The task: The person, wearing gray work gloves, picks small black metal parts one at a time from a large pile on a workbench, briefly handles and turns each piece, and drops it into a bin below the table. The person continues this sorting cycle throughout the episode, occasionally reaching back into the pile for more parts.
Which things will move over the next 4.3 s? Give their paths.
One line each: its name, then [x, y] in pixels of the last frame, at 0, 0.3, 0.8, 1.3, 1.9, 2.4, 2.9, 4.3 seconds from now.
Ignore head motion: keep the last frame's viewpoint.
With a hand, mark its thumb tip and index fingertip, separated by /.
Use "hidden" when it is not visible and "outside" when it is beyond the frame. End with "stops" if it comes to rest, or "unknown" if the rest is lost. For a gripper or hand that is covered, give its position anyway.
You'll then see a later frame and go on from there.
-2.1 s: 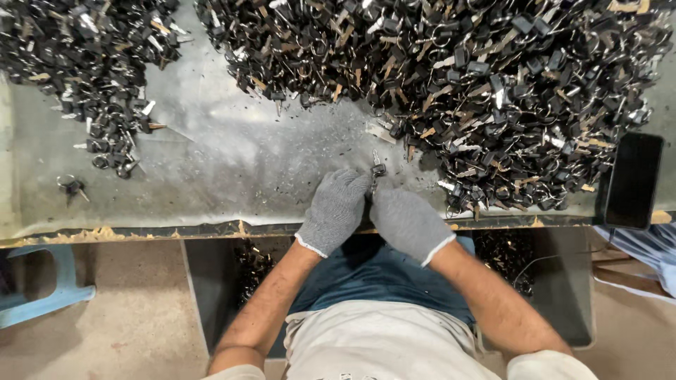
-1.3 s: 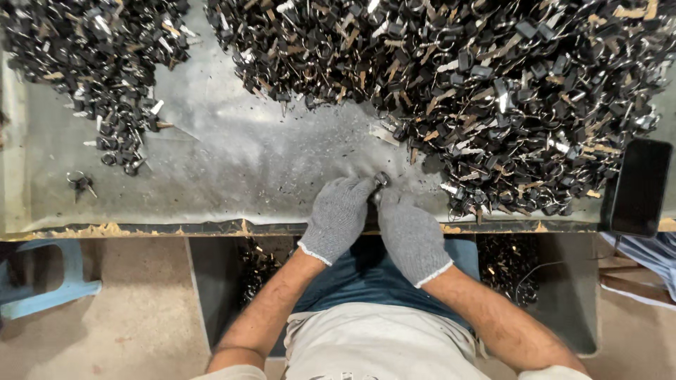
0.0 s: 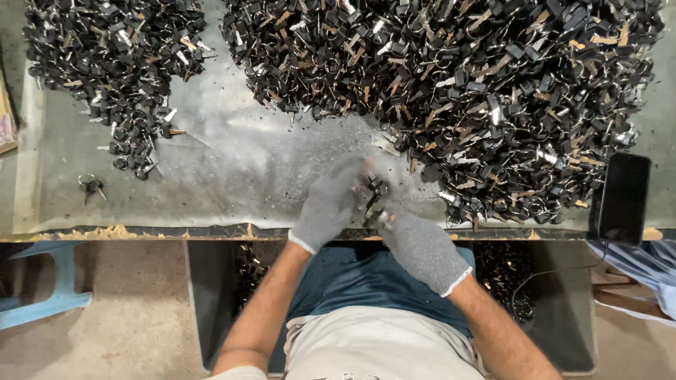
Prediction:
black-headed keys on a ring: [375, 188] [383, 185] [377, 180] [381, 189] [190, 158] stops
small metal trimming blade: [381, 216] [397, 202] [383, 193] [380, 203] [378, 206] [388, 204] [379, 197] [381, 208]
left hand: [357, 187]/[367, 160] [375, 192]/[373, 182] [363, 197]/[366, 187] [363, 203]/[364, 196] [399, 149]/[401, 131] [366, 198]/[364, 183] [365, 199]/[367, 187] [360, 203]/[358, 192]
right hand: [385, 232]/[391, 210] [396, 214]/[400, 212] [384, 209]/[396, 198] [387, 208]/[396, 201] [380, 217]/[389, 202] [386, 218]/[393, 184] [388, 208]/[393, 193] [396, 219]/[398, 196]

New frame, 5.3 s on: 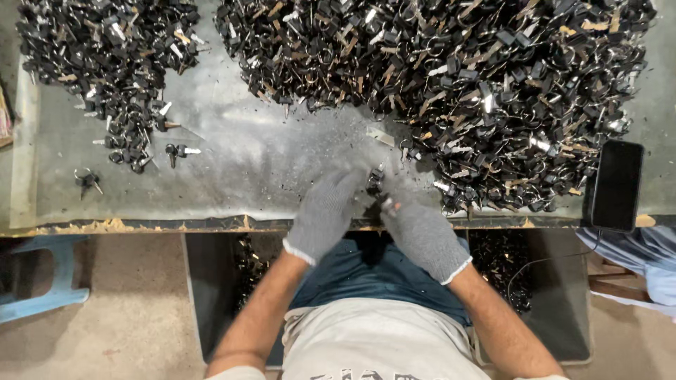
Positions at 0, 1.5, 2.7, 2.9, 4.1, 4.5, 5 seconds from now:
small metal trimming blade: [387, 204] [376, 191] [384, 184] [381, 185] [396, 200] [400, 187] [382, 184]
left hand: [360, 200]/[363, 175] [360, 199]/[357, 194] [362, 193]/[369, 170] [364, 192]/[369, 174] [367, 186]/[368, 176] [368, 173]/[370, 163] [366, 191]/[368, 178]
right hand: [386, 215]/[391, 193] [371, 210]/[376, 204] [385, 196]/[393, 190] [389, 198]/[396, 189] [393, 214]/[401, 197] [398, 201]/[407, 201] [391, 194]/[402, 159]

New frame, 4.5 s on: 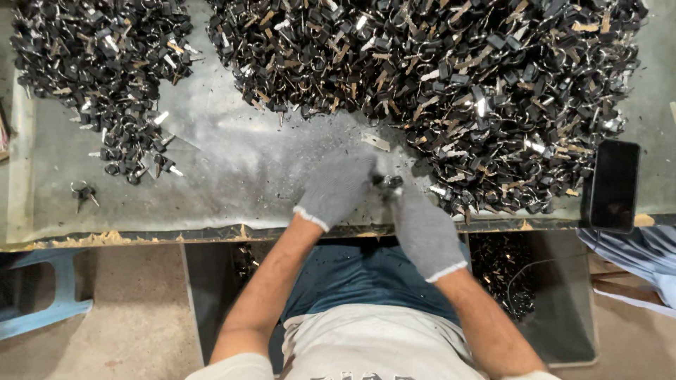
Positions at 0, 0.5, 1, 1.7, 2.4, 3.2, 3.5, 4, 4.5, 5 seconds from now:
black-headed keys on a ring: [382, 182] [377, 174] [379, 173] [375, 172] [375, 189] [132, 189] stops
black-headed keys on a ring: hidden hidden hidden hidden hidden hidden [377, 181] [367, 192] stops
small metal trimming blade: [397, 191] [379, 189] [378, 185] [381, 182] [379, 195] [390, 205] [389, 199] [374, 204] [369, 195] [378, 199]
left hand: [365, 179]/[366, 169] [363, 196]/[365, 183] [362, 194]/[365, 181] [362, 195]/[365, 182] [365, 201]/[361, 199] [376, 166]/[368, 155] [365, 198]/[365, 178] [356, 203]/[352, 194] [355, 202]/[355, 191] [359, 201]/[355, 184]
right hand: [395, 206]/[405, 205] [388, 199]/[398, 164] [386, 197]/[389, 183] [375, 192]/[380, 182] [390, 198]/[397, 166] [389, 216]/[402, 202] [389, 210]/[399, 206] [375, 220]/[384, 213] [380, 207]/[384, 199] [373, 210]/[385, 190]

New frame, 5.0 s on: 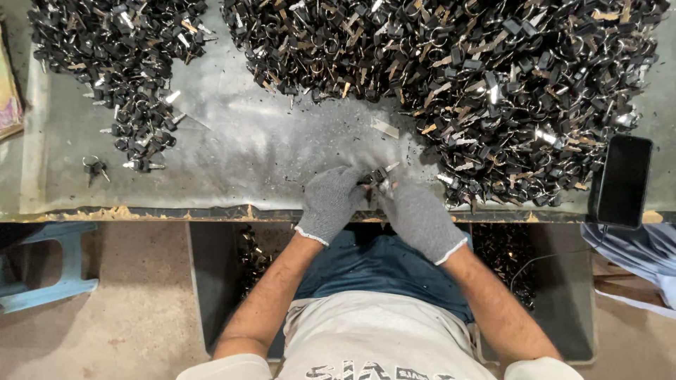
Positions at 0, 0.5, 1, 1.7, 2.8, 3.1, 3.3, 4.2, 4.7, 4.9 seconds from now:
left hand: [365, 188]/[362, 171] [358, 193]/[363, 173] [363, 185]/[369, 174] [360, 190]/[369, 168] [363, 187]/[371, 172] [364, 194]/[363, 181] [363, 194]/[362, 187] [382, 178]/[383, 168] [367, 189]/[368, 180] [367, 190]/[365, 180]
right hand: [379, 197]/[392, 178] [387, 204]/[389, 188] [378, 209]/[384, 208] [386, 199]/[392, 177] [380, 201]/[385, 199] [384, 192]/[393, 190] [390, 209]/[398, 185] [386, 214]/[390, 208] [394, 197]/[401, 184] [381, 192]/[387, 187]

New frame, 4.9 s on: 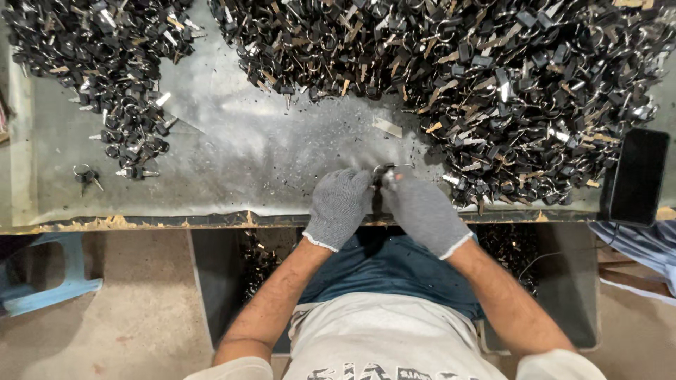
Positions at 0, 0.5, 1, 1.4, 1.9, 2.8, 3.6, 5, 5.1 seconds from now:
black-headed keys on a ring: [380, 173] [385, 180] [381, 182] [261, 152] hidden hidden hidden hidden hidden
black-headed keys on a ring: hidden hidden hidden hidden [369, 149] hidden [381, 174] stops
small metal trimming blade: [388, 177] [387, 191] [390, 190] [390, 193] [396, 187] hidden [383, 183] hidden hidden
left hand: [370, 190]/[368, 180] [369, 195]/[365, 190] [370, 205]/[366, 198] [336, 161]/[334, 158] [363, 152]/[363, 134] [390, 193]/[397, 180] [367, 184]/[365, 176] [361, 192]/[371, 170] [360, 190]/[367, 168]
right hand: [384, 192]/[390, 187] [395, 203]/[396, 192] [387, 206]/[397, 204] [390, 203]/[403, 186] [396, 202]/[407, 176] [386, 227]/[393, 217] [380, 200]/[395, 187] [386, 198]/[390, 188] [380, 201]/[387, 189]

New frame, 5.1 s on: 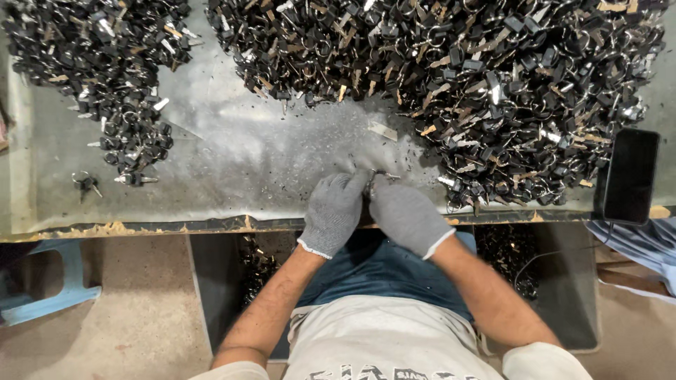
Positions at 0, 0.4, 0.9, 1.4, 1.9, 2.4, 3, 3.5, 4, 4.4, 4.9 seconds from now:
black-headed keys on a ring: [377, 175] [377, 180] [371, 181] [372, 185] [364, 168] [366, 167] [370, 171] [374, 172] [371, 181] [375, 185] hidden
small metal trimming blade: hidden [380, 198] [378, 185] [377, 184] [375, 183] [376, 174] [376, 183] [376, 181] [380, 185] [383, 188] [378, 184]
left hand: [357, 194]/[364, 171] [359, 198]/[356, 190] [367, 198]/[359, 195] [367, 177]/[373, 163] [361, 186]/[363, 164] [361, 187]/[361, 175] [359, 186]/[360, 175] [359, 187]/[360, 176] [359, 195]/[356, 183] [364, 199]/[361, 190] [390, 98]/[380, 97]
right hand: [377, 204]/[384, 192] [388, 218]/[395, 196] [378, 200]/[390, 185] [386, 214]/[393, 215] [386, 194]/[390, 175] [373, 193]/[386, 179] [382, 199]/[394, 185] [386, 190]/[393, 178] [387, 204]/[387, 194] [392, 194]/[400, 185] [381, 199]/[388, 188]

